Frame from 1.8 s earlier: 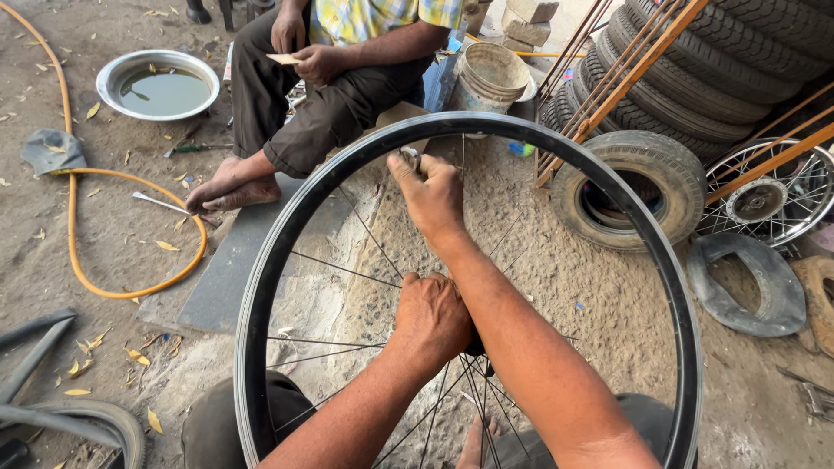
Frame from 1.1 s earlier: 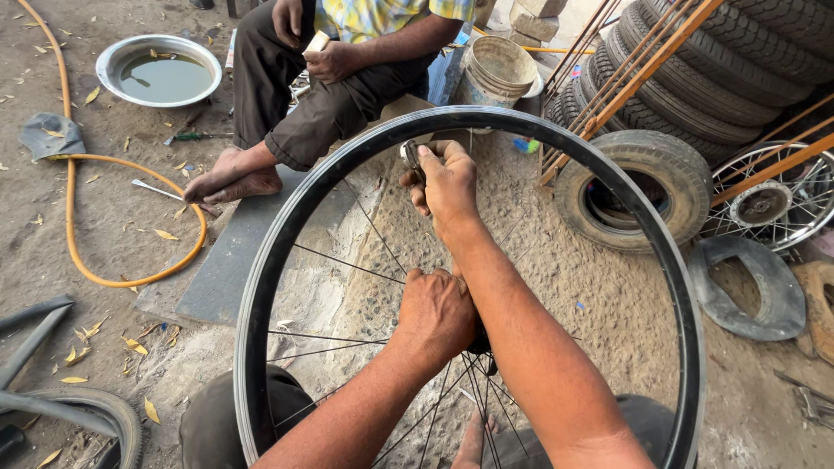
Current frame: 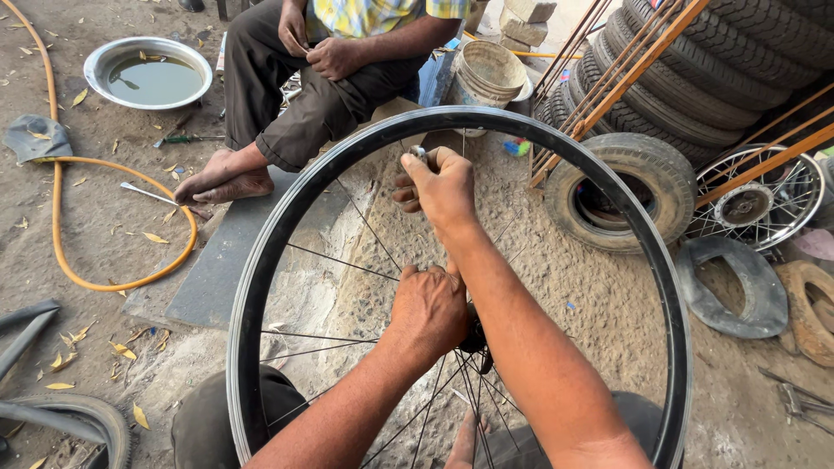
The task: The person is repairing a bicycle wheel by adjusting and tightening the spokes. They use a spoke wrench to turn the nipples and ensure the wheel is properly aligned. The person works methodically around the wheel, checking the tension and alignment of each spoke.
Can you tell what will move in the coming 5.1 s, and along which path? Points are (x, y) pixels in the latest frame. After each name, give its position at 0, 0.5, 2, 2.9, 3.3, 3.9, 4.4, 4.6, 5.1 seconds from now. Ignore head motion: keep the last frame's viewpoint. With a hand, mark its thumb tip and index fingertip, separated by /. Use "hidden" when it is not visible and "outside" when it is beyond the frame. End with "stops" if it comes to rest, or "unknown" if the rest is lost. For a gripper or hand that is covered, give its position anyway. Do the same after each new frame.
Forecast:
black-rimmed spoked bicycle wheel: (463, 331) (441, 321) (426, 300) (447, 301) (415, 291) (437, 321) (446, 324) (451, 324) (447, 333)
small round metal spoke wrench: (417, 156) (384, 212) (476, 315) (505, 325) (469, 314) (493, 334) (504, 348) (511, 349) (500, 361)
left hand: (473, 319)/(448, 286) (326, 175)/(305, 145) (253, 172)/(257, 177) (261, 176)/(254, 160) (271, 172)/(250, 150) (289, 184)/(271, 141) (295, 181)/(289, 147) (293, 182)/(288, 152) (350, 202)/(328, 192)
right hand: (406, 155)/(407, 165) (373, 217)/(374, 226) (469, 344)/(477, 319) (492, 346)/(505, 330) (464, 334)/(466, 323) (477, 353)/(504, 351) (489, 360)/(518, 367) (497, 361)/(524, 362) (487, 369)/(508, 376)

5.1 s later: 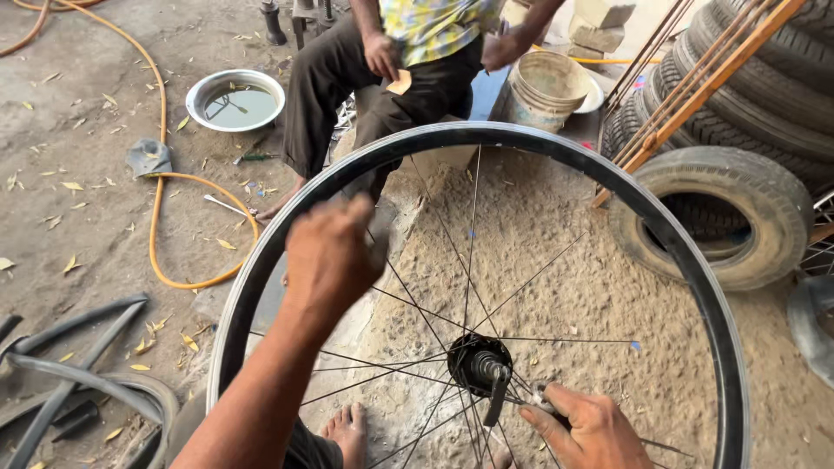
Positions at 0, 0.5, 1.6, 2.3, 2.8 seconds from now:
black-rimmed spoked bicycle wheel: (478, 363) (474, 360) (466, 345) (437, 342) (444, 330)
small round metal spoke wrench: (542, 399) (537, 391) (547, 360) outside hidden
left hand: (386, 224)/(365, 214) (394, 237)/(369, 252) (424, 286)/(387, 281) (398, 283)/(368, 268) (397, 272)/(367, 249)
right hand: (526, 406)/(550, 417) (523, 405)/(544, 407) (525, 379)/(543, 351) outside outside

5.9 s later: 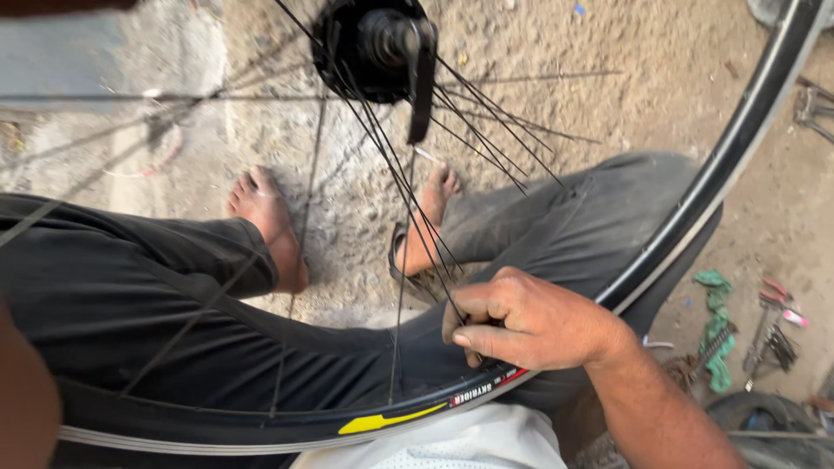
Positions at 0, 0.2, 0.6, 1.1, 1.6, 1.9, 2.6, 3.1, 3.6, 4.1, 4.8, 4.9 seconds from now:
black-rimmed spoked bicycle wheel: (371, 46) (360, 48) (355, 62) (358, 66) (377, 76) (375, 77) (376, 82) (369, 82) (370, 115) (365, 121) (352, 123) (349, 121)
right hand: (458, 341)/(465, 342) (456, 342)/(469, 342) (451, 310)/(443, 314) (441, 287)/(430, 294) (421, 231)/(397, 241) (418, 232)/(400, 244) (418, 236)/(418, 260) (412, 239)/(421, 262) (410, 250)/(412, 269) (411, 242)/(408, 251) (393, 240)/(402, 249) (394, 241)/(401, 251)

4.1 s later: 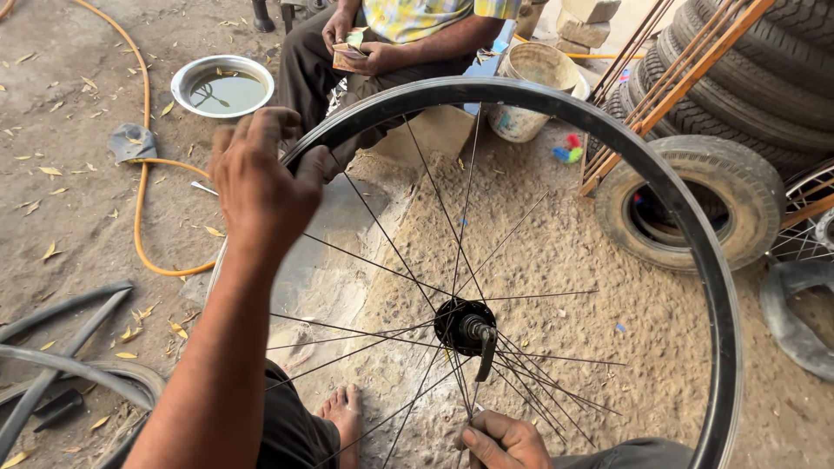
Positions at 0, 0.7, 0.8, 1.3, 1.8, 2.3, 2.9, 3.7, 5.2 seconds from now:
left hand: (321, 148)/(296, 124) (342, 159)/(304, 140) (342, 161)/(307, 142) (359, 163)/(319, 146) (346, 158)/(307, 143) (358, 188)/(338, 199) (341, 174)/(353, 187) (350, 183)/(355, 190) (334, 226)/(330, 241)
right hand: (469, 430)/(465, 441) (455, 425)/(460, 440) (456, 425)/(458, 441) (473, 405)/(466, 419) (481, 383)/(480, 413) (469, 380)/(463, 410) (476, 382)/(471, 416) (478, 382)/(473, 419) (478, 374)/(468, 400)

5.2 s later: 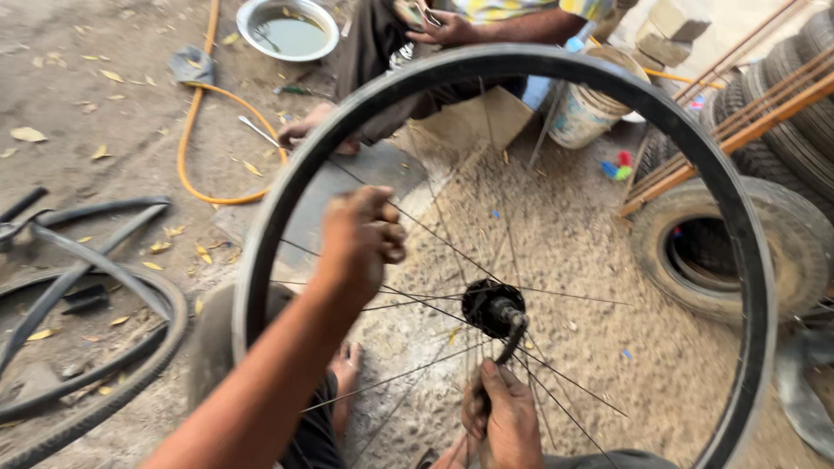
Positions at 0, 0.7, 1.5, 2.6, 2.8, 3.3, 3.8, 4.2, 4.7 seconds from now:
black-rimmed spoked bicycle wheel: (493, 307) (492, 304) (485, 298) (497, 305) (517, 312) (499, 303) stops
left hand: (389, 180)/(379, 194) (393, 193)/(380, 191) (409, 197)/(371, 182) (419, 309)/(374, 283) (425, 310)/(371, 284) (392, 297)/(359, 289) (347, 325)/(364, 309) (347, 320)/(370, 300) (349, 326)/(367, 298)
right hand: (491, 360)/(476, 382) (488, 359)/(477, 384) (489, 357)/(478, 376) (495, 364)/(490, 394) (514, 375)/(503, 410) (496, 360)/(484, 382) (491, 356)/(476, 381) (493, 355)/(480, 387) (511, 354)/(497, 386)

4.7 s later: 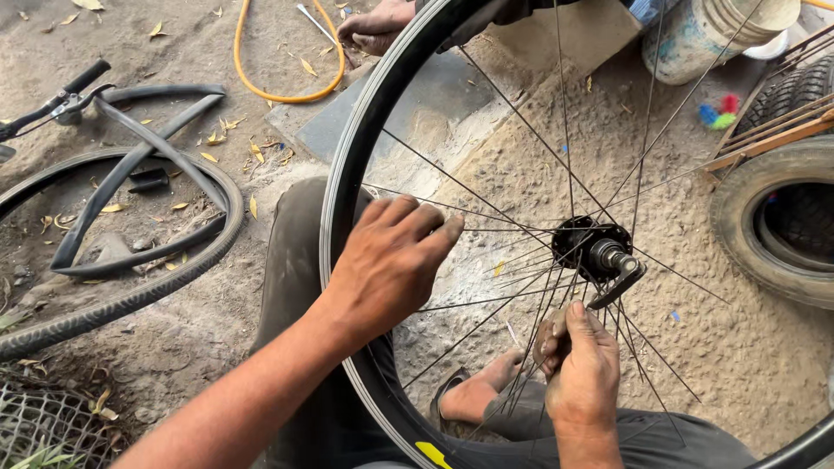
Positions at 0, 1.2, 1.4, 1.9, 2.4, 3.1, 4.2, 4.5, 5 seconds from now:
black-rimmed spoked bicycle wheel: (592, 248) (608, 250) (601, 246) (603, 242) (606, 236) (614, 225) (586, 236) (575, 235) (557, 232)
left hand: (429, 246)/(454, 219) (321, 244)/(318, 234) (326, 236)/(319, 227) (382, 307)/(397, 292) (425, 314)/(434, 308) (428, 300)/(435, 300) (566, 344)/(568, 320) (552, 322)/(550, 294) (546, 325)/(544, 322)
right hand: (580, 304)/(560, 333) (602, 321)/(577, 363) (598, 314)/(575, 358) (593, 298)/(574, 328) (584, 294)/(563, 320) (597, 291)/(580, 319) (574, 303)/(555, 305) (554, 313)/(549, 314) (569, 319)/(566, 307)

